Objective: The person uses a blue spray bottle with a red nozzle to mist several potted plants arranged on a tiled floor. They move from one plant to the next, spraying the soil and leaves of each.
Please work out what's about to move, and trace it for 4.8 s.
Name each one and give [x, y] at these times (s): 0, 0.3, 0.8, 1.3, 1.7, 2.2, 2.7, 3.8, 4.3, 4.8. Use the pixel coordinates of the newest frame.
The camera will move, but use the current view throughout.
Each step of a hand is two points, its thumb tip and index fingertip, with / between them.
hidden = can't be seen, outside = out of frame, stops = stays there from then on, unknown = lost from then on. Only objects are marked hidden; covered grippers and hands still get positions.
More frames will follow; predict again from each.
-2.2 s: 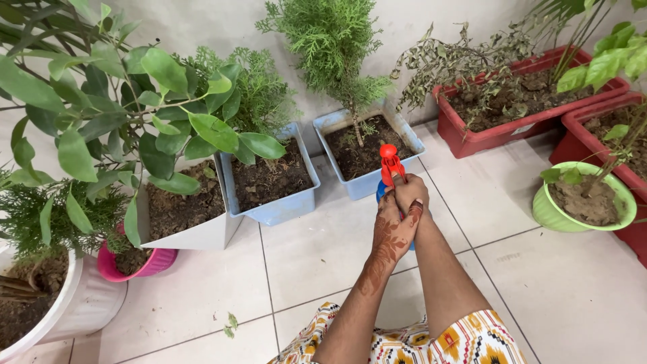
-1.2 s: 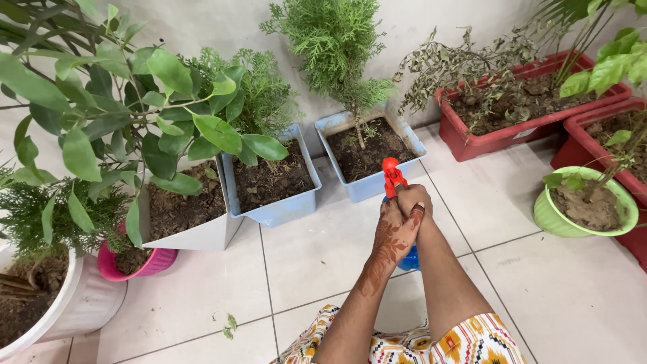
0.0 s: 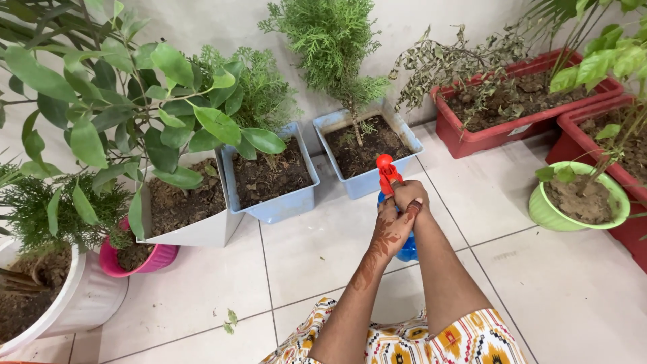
blue spray bottle with red pump nozzle: [395, 209] [402, 204] [413, 211] [395, 213] [383, 216] [371, 203] [393, 213] [374, 200] [375, 198] [400, 207]
left hand: [419, 200]/[398, 192] [419, 200]/[401, 195] [422, 200]/[406, 194] [423, 203]/[402, 200] [417, 201]/[390, 198] [413, 198]/[379, 190] [423, 200]/[399, 195] [418, 199]/[397, 200] [420, 199]/[399, 196] [425, 202]/[409, 197]
right hand: [391, 179]/[391, 192] [396, 174]/[394, 188] [404, 179]/[404, 193] [389, 181]/[391, 195] [381, 181]/[379, 194] [374, 179]/[371, 189] [393, 176]/[388, 189] [386, 170]/[381, 185] [386, 175]/[380, 188] [401, 174]/[397, 186]

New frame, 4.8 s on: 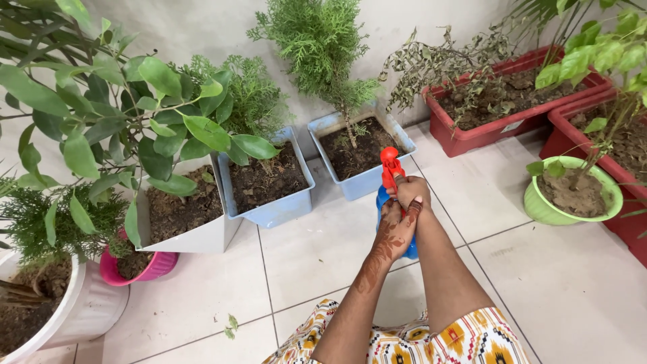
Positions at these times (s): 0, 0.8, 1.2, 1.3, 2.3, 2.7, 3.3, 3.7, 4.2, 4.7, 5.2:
blue spray bottle with red pump nozzle: [394, 205] [382, 214] [380, 211] [381, 210] [387, 211] [386, 212] [371, 207] [373, 204] [376, 215] [375, 213] [371, 221]
left hand: [418, 199]/[403, 195] [413, 199]/[389, 198] [413, 196]/[387, 194] [412, 196]/[385, 194] [418, 202]/[398, 197] [416, 202]/[395, 202] [418, 201]/[392, 193] [374, 179]/[379, 174] [360, 184]/[375, 189] [340, 182]/[360, 185] [345, 182]/[353, 194]
right hand: [395, 172]/[392, 184] [382, 177]/[378, 191] [380, 179]/[377, 192] [380, 179]/[377, 192] [384, 179]/[383, 193] [382, 182]/[384, 196] [375, 179]/[374, 194] [373, 166]/[366, 189] [371, 170]/[379, 188] [373, 206]/[376, 184] [368, 218]/[369, 185]

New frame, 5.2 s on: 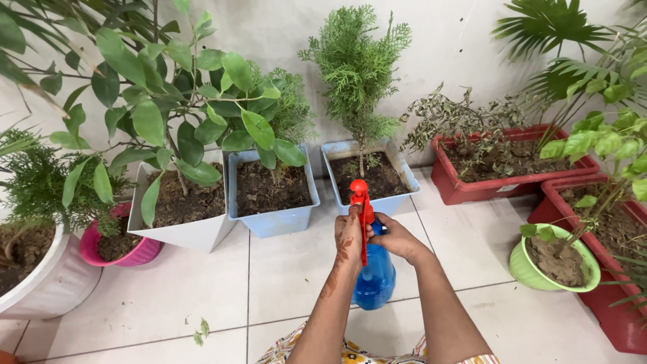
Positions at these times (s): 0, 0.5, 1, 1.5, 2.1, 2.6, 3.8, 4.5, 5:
blue spray bottle with red pump nozzle: [371, 247] [378, 249] [380, 253] [380, 252] [380, 253] [379, 252] [378, 255] [364, 248] [357, 248]
left hand: [354, 205]/[358, 217] [366, 208]/[368, 220] [367, 209]/[371, 222] [367, 216]/[371, 221] [368, 214]/[379, 219] [368, 214]/[377, 218] [370, 218]/[371, 219] [355, 212]/[367, 214] [367, 221]/[371, 222]
right hand: [369, 243]/[374, 212] [376, 235]/[375, 223] [380, 237]/[377, 225] [381, 235]/[379, 223] [381, 237]/[376, 219] [384, 237]/[378, 221] [381, 237]/[373, 221] [364, 203]/[365, 225] [366, 224]/[360, 230]

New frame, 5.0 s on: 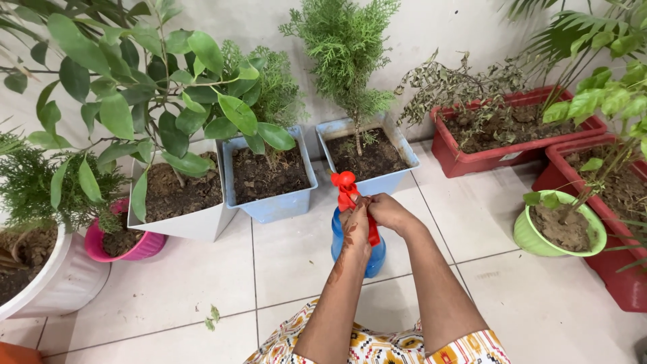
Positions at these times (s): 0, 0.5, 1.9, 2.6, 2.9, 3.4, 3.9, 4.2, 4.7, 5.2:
blue spray bottle with red pump nozzle: [357, 227] [364, 232] [362, 230] [354, 216] [365, 206] [408, 230] [400, 221] [402, 222] [400, 218] [377, 228]
left hand: [365, 200]/[369, 200] [367, 196]/[372, 198] [371, 201]/[372, 200] [372, 186]/[364, 196] [381, 192]/[373, 191] [418, 228]/[409, 210] [417, 233]/[407, 209] [420, 234]/[405, 212] [414, 231]/[401, 216] [359, 193]/[371, 198]
right hand: [364, 203]/[359, 210] [360, 196]/[367, 211] [364, 203]/[366, 216] [368, 182]/[363, 203] [385, 175]/[376, 188] [417, 182]/[405, 196] [427, 168]/[407, 195] [423, 175]/[407, 199] [415, 174]/[402, 197] [373, 187]/[381, 196]

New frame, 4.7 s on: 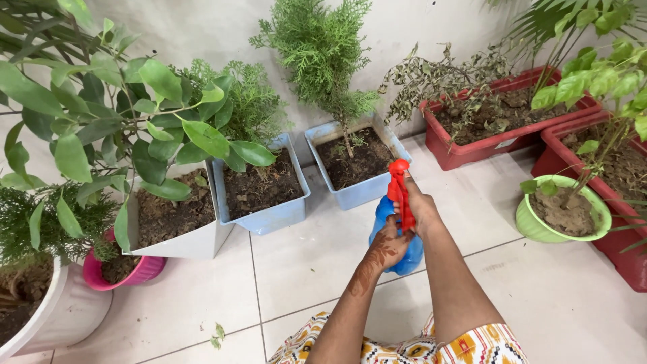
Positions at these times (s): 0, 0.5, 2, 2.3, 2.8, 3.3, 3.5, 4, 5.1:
blue spray bottle with red pump nozzle: [397, 220] [374, 233] [333, 238] [322, 231] [327, 241] [332, 234] [329, 241] [327, 249] [332, 245]
left hand: [411, 232]/[398, 218] [353, 199]/[366, 202] [325, 201]/[329, 230] [315, 205]/[319, 231] [326, 209]/[330, 227] [330, 206]/[332, 231] [320, 206]/[328, 224] [340, 221]/[339, 239] [334, 215]/[337, 227]
right hand: [408, 174]/[397, 198] [365, 192]/[376, 200] [329, 188]/[342, 192] [340, 150]/[347, 156] [328, 201]/[336, 189] [323, 162]/[333, 142] [339, 198]/[339, 170] [328, 160]/[337, 161] [352, 209]/[352, 192]

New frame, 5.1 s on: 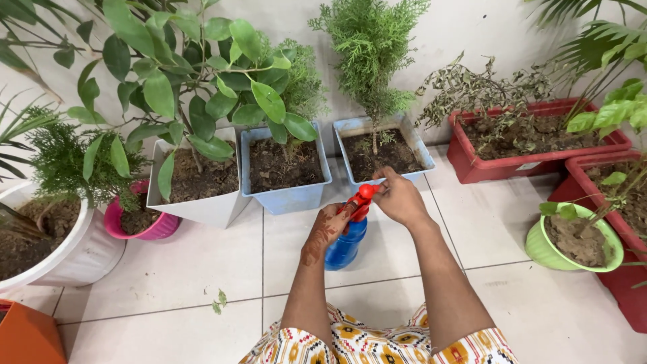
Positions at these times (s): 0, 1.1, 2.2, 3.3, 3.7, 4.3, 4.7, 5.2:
left hand: [357, 200]/[357, 213] [358, 196]/[354, 218] [371, 208]/[367, 220] [369, 202]/[369, 217] [368, 207]/[360, 228] [370, 204]/[367, 218] [366, 205]/[361, 224] [372, 202]/[374, 216]
right hand: [377, 197]/[378, 181] [361, 201]/[367, 182] [408, 150]/[420, 140] [379, 193]/[386, 182] [404, 159]/[413, 158] [412, 141]/[427, 138] [372, 199]/[384, 190] [405, 143]/[420, 141]

